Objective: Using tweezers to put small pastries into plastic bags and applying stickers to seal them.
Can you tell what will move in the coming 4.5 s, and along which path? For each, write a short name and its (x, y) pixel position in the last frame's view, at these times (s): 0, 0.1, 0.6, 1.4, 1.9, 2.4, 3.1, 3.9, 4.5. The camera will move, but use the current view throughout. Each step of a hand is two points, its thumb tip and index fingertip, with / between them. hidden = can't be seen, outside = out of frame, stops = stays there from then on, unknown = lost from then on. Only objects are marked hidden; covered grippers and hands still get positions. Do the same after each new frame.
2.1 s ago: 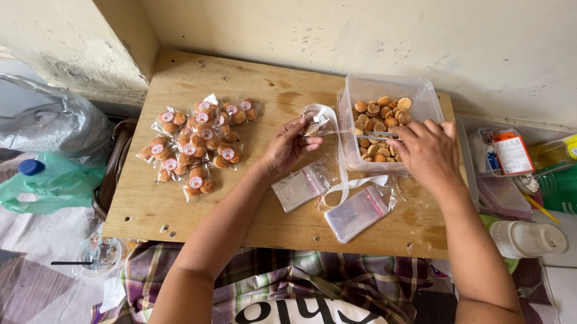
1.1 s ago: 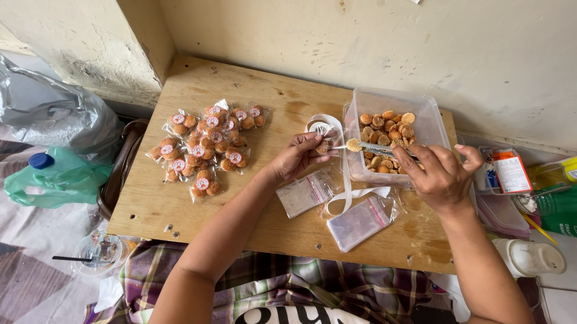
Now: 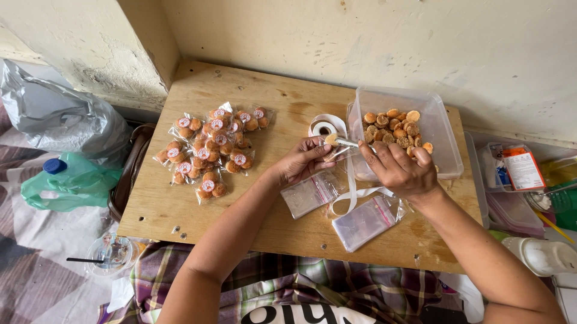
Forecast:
metal tweezers: (349, 143) (347, 144) (396, 128) (390, 138) (397, 136) (391, 136) (386, 142) (389, 137) (385, 125)
small clear plastic bag: (330, 148) (330, 147) (326, 137) (319, 138) (320, 137) (323, 138) (318, 133) (320, 131) (328, 131)
small round pastry: (331, 140) (328, 139) (320, 133) (311, 134) (312, 132) (314, 132) (314, 126) (311, 125) (316, 130)
left hand: (328, 146)/(336, 143) (326, 144)/(334, 144) (318, 137)/(325, 135) (309, 132)/(312, 134) (311, 133)/(314, 134) (311, 134)/(315, 134) (311, 135)/(317, 133) (310, 130)/(317, 127) (314, 132)/(319, 136)
right hand: (379, 147)/(364, 141) (374, 147)/(362, 141) (423, 124)/(413, 120) (385, 149)/(398, 146) (398, 139)/(410, 139) (398, 139)/(403, 137) (391, 148)/(395, 134) (391, 144)/(397, 133) (394, 134)/(400, 125)

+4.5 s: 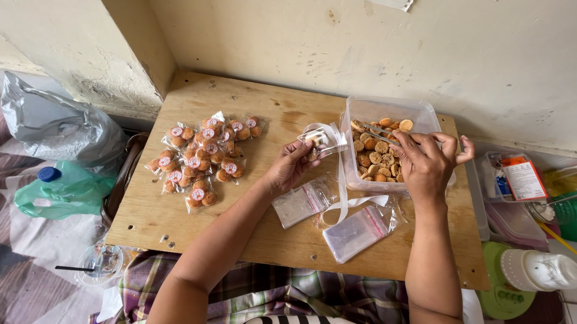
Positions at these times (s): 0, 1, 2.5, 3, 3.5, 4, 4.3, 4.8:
metal tweezers: (380, 134) (344, 157) (339, 159) (381, 160) (380, 166) (379, 163) (393, 148) (393, 148)
small clear plastic bag: (325, 140) (315, 148) (318, 153) (302, 135) (305, 137) (311, 147) (321, 156) (327, 159)
clear plastic tub of pastries: (397, 143) (397, 143) (397, 143) (397, 143) (400, 146) (403, 136) stops
small round pastry: (312, 140) (305, 145) (311, 146) (294, 136) (295, 138) (303, 148) (311, 156) (317, 159)
small round pastry: (357, 126) (329, 149) (322, 154) (307, 138) (309, 137) (317, 148) (324, 156) (327, 158)
left hand: (310, 141)/(315, 145) (307, 141)/(310, 146) (313, 155)/(317, 151) (306, 144)/(305, 138) (309, 143)/(305, 136) (321, 152)/(315, 142) (327, 160)/(322, 152) (335, 166)/(330, 154)
right hand: (389, 143)/(396, 134) (371, 154)/(370, 152) (369, 156)/(357, 154) (382, 161)/(401, 163) (347, 180)/(371, 153) (356, 163)/(372, 150) (330, 175)/(348, 150) (336, 166)/(342, 161)

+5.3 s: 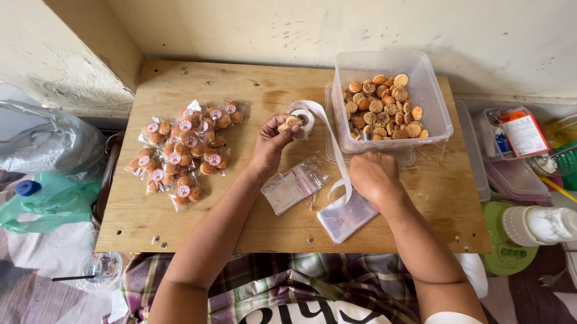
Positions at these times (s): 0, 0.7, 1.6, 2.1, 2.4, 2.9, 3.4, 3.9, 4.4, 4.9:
small clear plastic bag: (293, 124) (292, 126) (293, 129) (302, 141) (306, 141) (310, 135) (312, 132) (314, 137) (314, 139) (314, 152)
clear plastic tub of pastries: (391, 101) (392, 84) stops
left hand: (299, 127)/(295, 119) (301, 128)/(296, 120) (303, 133)/(298, 124) (317, 150)/(312, 133) (315, 149)/(312, 134) (308, 137)/(306, 128) (312, 137)/(308, 124) (310, 133)/(310, 127) (304, 132)/(309, 130) (315, 151)/(320, 148)
right hand: (358, 167)/(361, 179) (357, 146)/(365, 148) (351, 126)/(363, 115) (310, 148)/(316, 131) (315, 139)/(315, 135) (315, 141)/(319, 139) (320, 139)/(322, 136) (320, 139)/(322, 135) (326, 134)/(332, 125) (322, 141)/(323, 139)

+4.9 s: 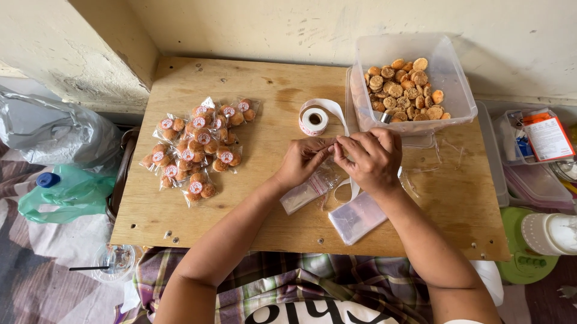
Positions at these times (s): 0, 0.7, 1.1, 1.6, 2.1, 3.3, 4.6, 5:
small clear plastic bag: (330, 151) (332, 156) (331, 154) (328, 143) (318, 134) (320, 142) (332, 139) (331, 140)
thin clear adhesive backing strip: hidden hidden hidden (342, 134) (367, 138) hidden hidden hidden
left hand: (331, 150)/(336, 147) (330, 155)/(335, 151) (333, 148)/(337, 145) (322, 130)/(330, 128) (308, 120)/(316, 116) (309, 124)/(320, 118) (331, 142)/(328, 133) (326, 135)/(325, 127)
right hand: (338, 141)/(340, 139) (344, 141)/(346, 144) (350, 138)/(351, 141) (362, 134)/(365, 142) (379, 138)/(380, 143) (324, 157)/(334, 131) (338, 138)/(340, 132) (338, 138)/(340, 134)

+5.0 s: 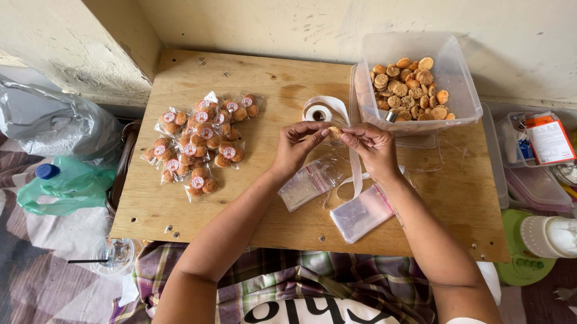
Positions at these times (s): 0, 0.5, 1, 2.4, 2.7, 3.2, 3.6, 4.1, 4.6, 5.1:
small clear plastic bag: (335, 136) (332, 144) (332, 146) (332, 150) (333, 151) (336, 151) (344, 139) (336, 149) (335, 149) (335, 141)
left hand: (331, 132)/(330, 123) (328, 137)/(326, 130) (325, 140)/(323, 132) (324, 138)/(325, 127) (324, 138)/(325, 131) (314, 134)/(316, 133) (311, 119)/(317, 111) (333, 146)/(327, 152) (325, 132)/(320, 151) (335, 156)/(337, 133)
right hand: (342, 134)/(344, 130) (345, 136)/(346, 130) (348, 138)/(347, 136) (347, 139)/(344, 134) (348, 141)/(345, 136) (352, 141)/(352, 139) (358, 139)/(360, 140) (348, 140)/(346, 143) (351, 140)/(349, 145) (351, 142)/(353, 139)

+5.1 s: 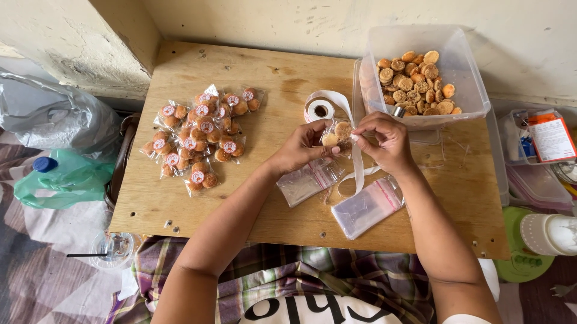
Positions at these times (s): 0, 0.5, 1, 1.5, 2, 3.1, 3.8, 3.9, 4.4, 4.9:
small clear plastic bag: (338, 136) (331, 140) (333, 138) (333, 141) (332, 143) (326, 134) (336, 133) stops
left hand: (338, 152)/(340, 128) (343, 154)/(340, 136) (346, 157)/(343, 133) (342, 151)/(340, 137) (341, 151)/(339, 140) (338, 137)/(335, 124) (328, 124)/(328, 120) (327, 124)/(329, 120) (329, 126)/(329, 121) (329, 135)/(327, 130)
right hand: (354, 137)/(356, 135) (346, 134)/(352, 136) (352, 129)/(357, 131) (336, 148)/(347, 136) (342, 137)/(348, 138) (334, 140)/(339, 128) (351, 130)/(355, 129) (352, 130)/(354, 127) (349, 131)/(352, 128) (350, 133)/(352, 132)

